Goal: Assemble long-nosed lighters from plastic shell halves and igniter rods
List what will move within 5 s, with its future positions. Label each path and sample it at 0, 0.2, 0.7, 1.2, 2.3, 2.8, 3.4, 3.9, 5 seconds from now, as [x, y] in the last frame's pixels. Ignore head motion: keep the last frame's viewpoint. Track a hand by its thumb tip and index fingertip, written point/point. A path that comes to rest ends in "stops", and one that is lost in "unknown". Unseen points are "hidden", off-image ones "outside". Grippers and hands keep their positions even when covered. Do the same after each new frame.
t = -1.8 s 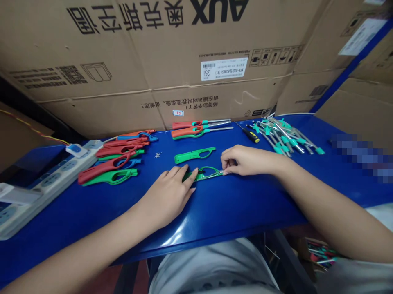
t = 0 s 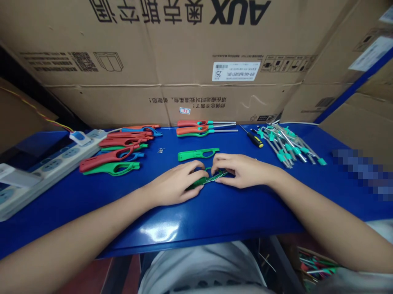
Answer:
right hand: [219, 179]/[213, 176] [218, 179]/[215, 177] [221, 183]/[225, 181] [217, 179]/[221, 179] [216, 176]/[216, 179] [218, 179]/[215, 182] stops

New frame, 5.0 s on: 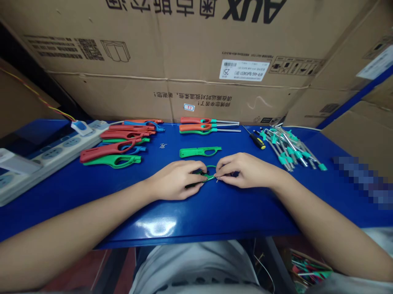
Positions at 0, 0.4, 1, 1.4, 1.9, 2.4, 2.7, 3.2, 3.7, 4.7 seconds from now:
metal igniter rod with teal collar: hidden hidden [228, 167] [229, 165] [230, 164] [229, 164] [230, 163] [230, 161] [244, 166] [246, 171]
left hand: [202, 184]/[209, 181] [201, 183]/[208, 180] [200, 182]/[206, 179] [200, 183]/[206, 181] [200, 182]/[206, 180] [200, 182]/[206, 180] [200, 182]/[206, 180] [201, 181]/[206, 180] [203, 182]/[208, 178] [203, 177]/[207, 170]
right hand: [221, 178]/[216, 181] [224, 176]/[218, 180] [222, 174]/[214, 174] [221, 178]/[214, 178] [220, 181]/[213, 177] [221, 181]/[212, 176] [220, 181]/[212, 177] [220, 181]/[211, 177] [263, 132]/[262, 131] [231, 160]/[233, 156]

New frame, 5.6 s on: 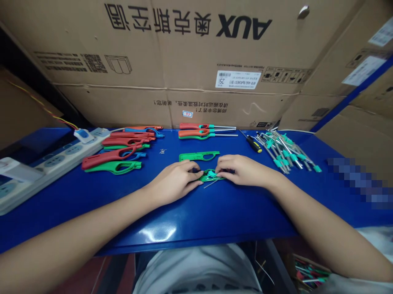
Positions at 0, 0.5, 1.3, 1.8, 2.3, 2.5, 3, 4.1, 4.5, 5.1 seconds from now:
metal igniter rod with teal collar: hidden hidden hidden [236, 171] [232, 167] [233, 168] [233, 169] hidden hidden [245, 174]
left hand: [202, 182]/[205, 177] [201, 181]/[204, 175] [201, 182]/[203, 176] [200, 182]/[203, 175] [200, 182]/[203, 170] [200, 182]/[205, 172] [205, 180]/[204, 175] [203, 180]/[201, 178] [204, 178]/[205, 169] [198, 181]/[203, 171]
right hand: [218, 175]/[217, 178] [215, 175]/[215, 178] [216, 176]/[218, 181] [213, 176]/[216, 180] [215, 176]/[216, 178] [215, 176]/[216, 178] [211, 179]/[212, 179] [211, 174]/[204, 173] [215, 172]/[209, 169] [266, 140]/[267, 141]

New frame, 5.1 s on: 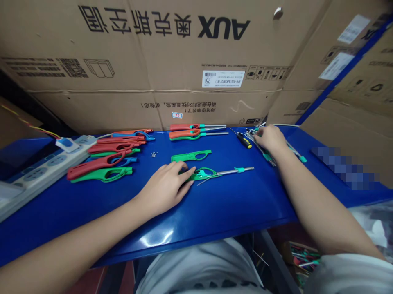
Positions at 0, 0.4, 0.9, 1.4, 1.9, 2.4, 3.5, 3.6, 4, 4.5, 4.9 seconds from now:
small white and metal valve piece: hidden hidden [202, 149] [190, 165] [192, 164] [196, 167] [197, 170] stops
left hand: [191, 182]/[196, 171] [191, 183]/[197, 173] [197, 170]/[198, 154] [196, 167]/[193, 165] [198, 170]/[194, 166] [198, 172]/[194, 170] [197, 174]/[195, 173] stops
right hand: [255, 136]/[257, 137] [254, 139]/[254, 138] [205, 161]/[209, 158] [203, 186]/[195, 176] [204, 182]/[204, 184] [201, 171]/[203, 167] [203, 168]/[202, 171] stops

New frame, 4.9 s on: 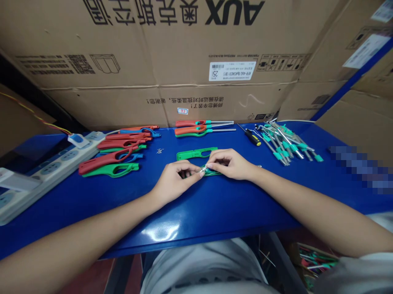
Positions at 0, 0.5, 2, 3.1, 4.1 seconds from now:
left hand: [204, 173]/[203, 173] [205, 174]/[204, 173] [205, 171]/[202, 169] [199, 179]/[198, 174] [197, 177]/[198, 175]
right hand: [207, 166]/[207, 171] [205, 167]/[208, 172] [204, 162]/[208, 167] [208, 156]/[210, 164] [208, 169]/[205, 173]

